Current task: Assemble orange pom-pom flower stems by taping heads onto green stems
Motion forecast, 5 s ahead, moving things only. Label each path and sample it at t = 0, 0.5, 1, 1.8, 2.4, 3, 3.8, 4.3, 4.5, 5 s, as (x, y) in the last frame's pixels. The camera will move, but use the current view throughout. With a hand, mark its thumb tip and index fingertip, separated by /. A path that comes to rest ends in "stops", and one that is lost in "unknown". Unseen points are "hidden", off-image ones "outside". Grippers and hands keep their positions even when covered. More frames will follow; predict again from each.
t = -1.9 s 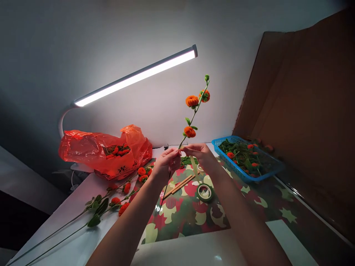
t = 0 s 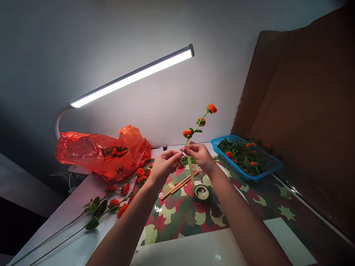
green stem with orange pom-pom flowers: (184, 149) (186, 150) (183, 150) (187, 148) (189, 149) (190, 165) (192, 184) (191, 188) (192, 191) (191, 191)
left hand: (184, 154)/(182, 157) (184, 156)/(184, 159) (183, 155)/(182, 158) (182, 156)/(182, 158) (185, 156)/(185, 160) (186, 175)/(186, 179) (188, 198)/(186, 194) (187, 198)/(185, 205) (188, 200)/(185, 211) (187, 201)/(185, 211)
right hand: (182, 149)/(181, 153) (185, 153)/(185, 156) (181, 151)/(181, 154) (184, 147)/(187, 151) (191, 147)/(188, 148) (188, 164)/(191, 171) (189, 186)/(193, 194) (189, 191)/(189, 194) (189, 193)/(189, 197) (189, 196)/(187, 198)

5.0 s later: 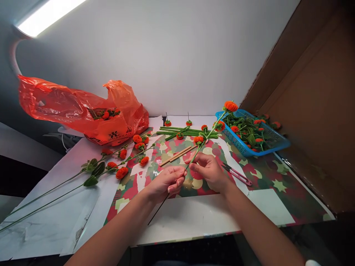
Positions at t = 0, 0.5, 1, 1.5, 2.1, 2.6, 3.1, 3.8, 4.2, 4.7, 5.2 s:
orange pom-pom flower head: (180, 136) (180, 136) (180, 136) (180, 136) (180, 136) (180, 136) (180, 136) (184, 146) (189, 146) stops
left hand: (187, 170)/(183, 178) (184, 170)/(183, 173) (186, 167)/(187, 178) (185, 169)/(184, 175) (184, 167)/(185, 175) (179, 138)/(178, 141) unknown
right hand: (189, 165)/(187, 167) (187, 160)/(191, 166) (188, 163)/(188, 168) (189, 158)/(193, 165) (190, 159)/(188, 162) (193, 157)/(199, 165) (192, 158)/(196, 165) (191, 158)/(193, 165) stops

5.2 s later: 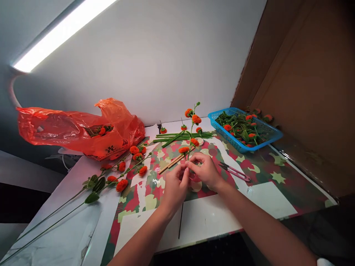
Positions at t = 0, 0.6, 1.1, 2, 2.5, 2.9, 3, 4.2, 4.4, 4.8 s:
orange pom-pom flower head: (184, 150) (187, 151) (188, 149) (190, 149) stops
left hand: (191, 169)/(192, 172) (187, 172)/(187, 179) (188, 168)/(188, 177) (185, 166)/(184, 175) (186, 165)/(185, 174) (184, 166)/(183, 174) (184, 166)/(183, 175) (184, 167)/(183, 176) (183, 166)/(182, 176) (183, 168)/(183, 179)

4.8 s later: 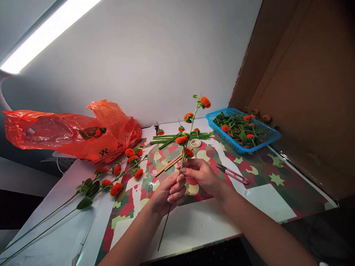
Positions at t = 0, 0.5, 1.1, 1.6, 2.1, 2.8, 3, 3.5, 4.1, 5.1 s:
orange pom-pom flower head: (188, 154) (191, 153) (187, 148) (182, 147) (182, 147) (184, 148) (191, 150) (183, 148) (193, 154) (188, 144)
left hand: (179, 171)/(178, 182) (181, 170)/(181, 175) (185, 171)/(183, 178) (180, 173)/(181, 181) (186, 172)/(187, 176) (180, 169)/(181, 174) (180, 171)/(182, 177) (178, 171)/(179, 176) (180, 173)/(179, 182) (184, 175)/(184, 178)
right hand: (181, 170)/(180, 171) (181, 166)/(181, 168) (182, 165)/(184, 168) (181, 170)/(181, 174) (183, 164)/(186, 171) (182, 165)/(182, 171) (183, 167)/(187, 174) (183, 167)/(184, 169) (180, 175)/(181, 175) (183, 163)/(186, 168)

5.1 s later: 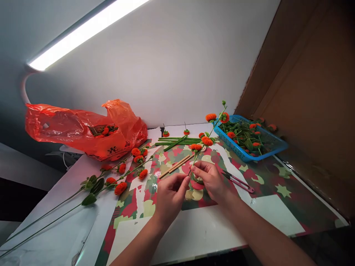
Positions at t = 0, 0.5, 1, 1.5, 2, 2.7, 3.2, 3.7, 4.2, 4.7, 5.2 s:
green stem with orange pom-pom flowers: (191, 169) (191, 170) (186, 180) (181, 182) (178, 182) (178, 184) (182, 179) (182, 182) stops
orange pom-pom flower head: (196, 148) (192, 148) (183, 162) (182, 166) (177, 165) (176, 165) (185, 160) (176, 162) (178, 161) (176, 161) (173, 163)
left hand: (191, 178)/(190, 182) (193, 180)/(192, 186) (177, 166)/(176, 161) (173, 166)/(173, 163) (167, 164)/(158, 161) (170, 170)/(158, 167) (178, 171)/(177, 169) (176, 173)/(176, 171) (181, 174)/(179, 170) stops
right hand: (191, 166)/(193, 171) (191, 171)/(189, 176) (187, 185)/(187, 194) (181, 191)/(184, 198) (177, 188)/(181, 195) (178, 190)/(178, 194) (179, 184)/(183, 192) (186, 186)/(185, 192) (181, 182)/(185, 188) (181, 183)/(184, 188) (180, 182)/(182, 187)

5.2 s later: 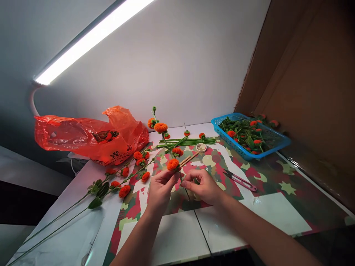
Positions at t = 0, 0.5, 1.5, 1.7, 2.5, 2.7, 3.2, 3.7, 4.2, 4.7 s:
green stem with orange pom-pom flowers: (183, 183) (182, 184) (183, 185) (183, 185) (185, 176) (185, 176) (187, 176) (186, 178) (184, 177) (182, 171)
orange pom-pom flower head: (172, 165) (173, 166) (172, 176) (174, 167) (168, 164) (168, 163) (183, 157) (182, 156) (175, 160) (169, 164)
left hand: (179, 175)/(180, 171) (177, 175)/(176, 162) (174, 175)/(179, 169) (175, 175)/(170, 156) (181, 169)/(181, 169) (181, 168)/(181, 167) (186, 170)/(187, 169) (185, 170)/(188, 172) (184, 168)/(186, 168) (183, 170)/(184, 170)
right hand: (180, 183)/(183, 188) (182, 185)/(183, 190) (182, 185)/(187, 190) (182, 184)/(185, 188) (186, 178)/(186, 185) (185, 176)/(185, 183) (186, 174)/(189, 180) (186, 176)/(184, 176) (182, 175)/(186, 180) (184, 180)/(184, 181)

